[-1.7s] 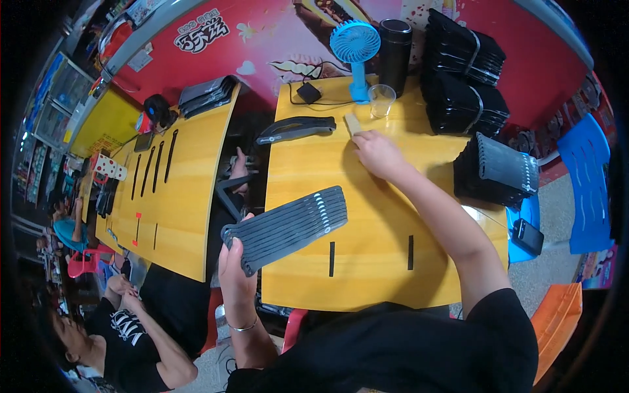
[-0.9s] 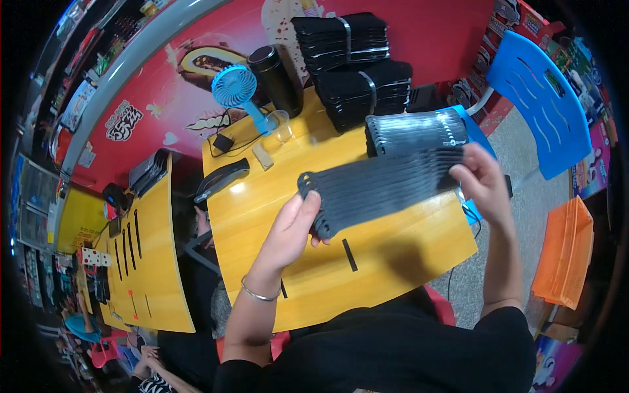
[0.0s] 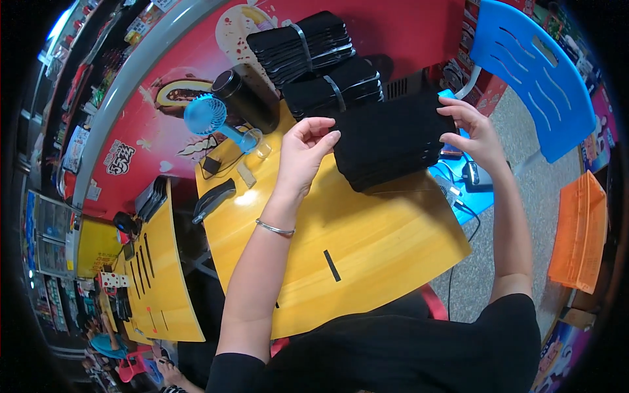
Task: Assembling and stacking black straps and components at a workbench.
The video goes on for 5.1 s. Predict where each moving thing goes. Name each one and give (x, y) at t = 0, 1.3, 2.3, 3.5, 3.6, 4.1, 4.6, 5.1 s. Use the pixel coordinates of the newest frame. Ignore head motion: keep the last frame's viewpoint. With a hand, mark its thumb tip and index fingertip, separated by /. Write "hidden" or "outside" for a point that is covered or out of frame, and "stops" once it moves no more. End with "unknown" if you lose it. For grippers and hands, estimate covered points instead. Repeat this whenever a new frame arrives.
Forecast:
left hand: (341, 132)/(336, 121) (340, 139)/(337, 130) (364, 157)/(354, 127) (362, 157)/(322, 111) (354, 149)/(319, 114) (336, 141)/(333, 125) stops
right hand: (445, 135)/(444, 111) (436, 138)/(434, 115) (434, 137)/(427, 115) (411, 136)/(408, 110) (391, 133)/(386, 111) (347, 121)/(342, 114) (345, 121)/(339, 113) (343, 125)/(337, 116)

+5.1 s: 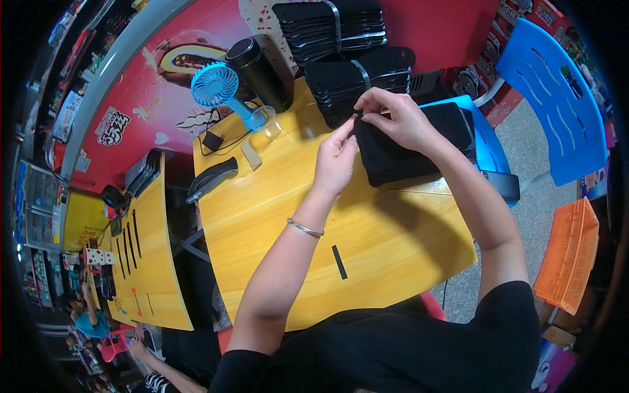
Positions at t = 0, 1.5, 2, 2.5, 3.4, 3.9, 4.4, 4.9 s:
sheet of joined black straps: (413, 134) (415, 125) (474, 81) (426, 119) (415, 130) (414, 130) (423, 129) (429, 122)
left hand: (359, 134)/(359, 113) (378, 150)/(365, 116) (376, 151)/(359, 115) (387, 159)/(361, 115) (388, 163)/(367, 114) (387, 168)/(357, 114) (394, 173)/(360, 102) (439, 152)/(432, 87)
right hand: (370, 114)/(365, 104) (396, 127)/(389, 118) (485, 59)/(478, 44) (404, 138)/(397, 130) (392, 156)/(385, 131) (391, 154)/(377, 121) (396, 157)/(387, 104) (474, 133)/(480, 119)

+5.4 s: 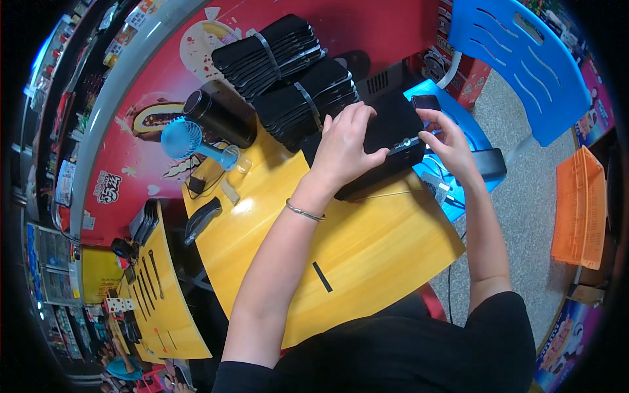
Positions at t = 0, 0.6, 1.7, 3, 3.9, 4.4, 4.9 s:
sheet of joined black straps: (371, 131) (367, 120) (366, 139) (346, 156) stops
bundle of black straps: (201, 219) (201, 219) (201, 219) (235, 271) (218, 346) (206, 321) (224, 323)
left hand: (387, 148)/(375, 111) (372, 133)/(371, 128) (391, 159)/(384, 143) (222, 277)/(212, 269) (211, 344)/(208, 333) (215, 334)/(195, 325) (221, 329)/(214, 319)
right hand: (423, 132)/(421, 111) (423, 131)/(419, 112) (434, 136)/(417, 110) (224, 281)/(222, 265) (200, 225)/(190, 218) (246, 270)/(240, 263) (394, 204)/(383, 195)

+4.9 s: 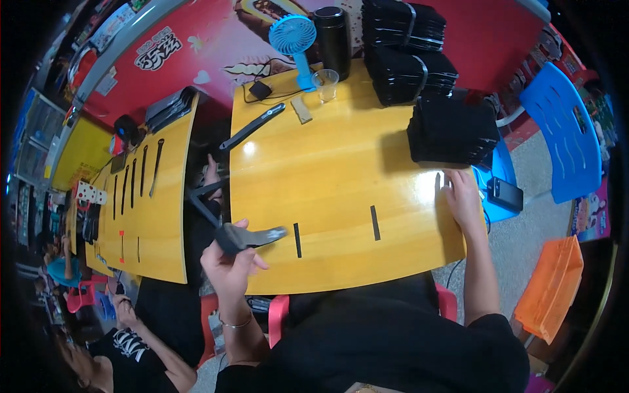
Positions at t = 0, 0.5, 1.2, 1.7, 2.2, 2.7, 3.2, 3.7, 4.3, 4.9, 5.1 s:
bundle of black straps: (246, 238) (281, 213) (264, 206) (237, 233) (235, 240) (251, 265) (244, 257) (239, 224) (263, 218) (327, 240) (313, 271)
black strap with white logo: hidden hidden hidden hidden hidden hidden hidden hidden hidden (353, 220) (388, 201)
thin wooden pick: (444, 172) (412, 206) (340, 223) (322, 233) (322, 233) (323, 233) (322, 233) (328, 234) (353, 234) hidden hidden
left hand: (251, 241)/(248, 224) (230, 259)/(276, 217) (313, 232)/(305, 208) (304, 230)/(285, 213) (307, 231)/(284, 214) (308, 231)/(283, 218) (306, 230)/(284, 214) (317, 228)/(286, 200) (327, 241)/(310, 208) (320, 289)/(323, 271) (296, 310)/(293, 299)
right hand: (455, 183)/(452, 171) (425, 208)/(420, 204) (333, 249)/(330, 222) (342, 244)/(324, 219) (342, 243)/(322, 219) (336, 241)/(319, 216) (327, 236)/(314, 215) (328, 230)/(316, 219) (333, 245)/(328, 237) (387, 176)/(386, 178) (439, 141)/(437, 141)

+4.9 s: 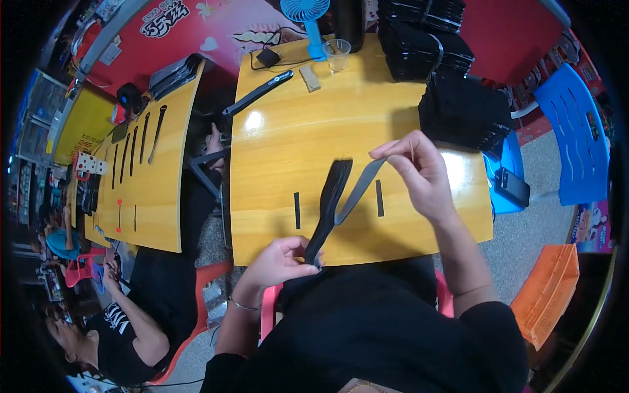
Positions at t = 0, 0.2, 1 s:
bundle of black straps: (328, 208) (312, 242) (250, 190)
black strap with white logo: (358, 191) (397, 172) (387, 125)
left hand: (316, 263)/(321, 245) (289, 285)/(287, 273) (296, 219)/(294, 199)
right hand: (398, 145)/(396, 147) (455, 113)/(453, 113) (414, 160)/(414, 156)

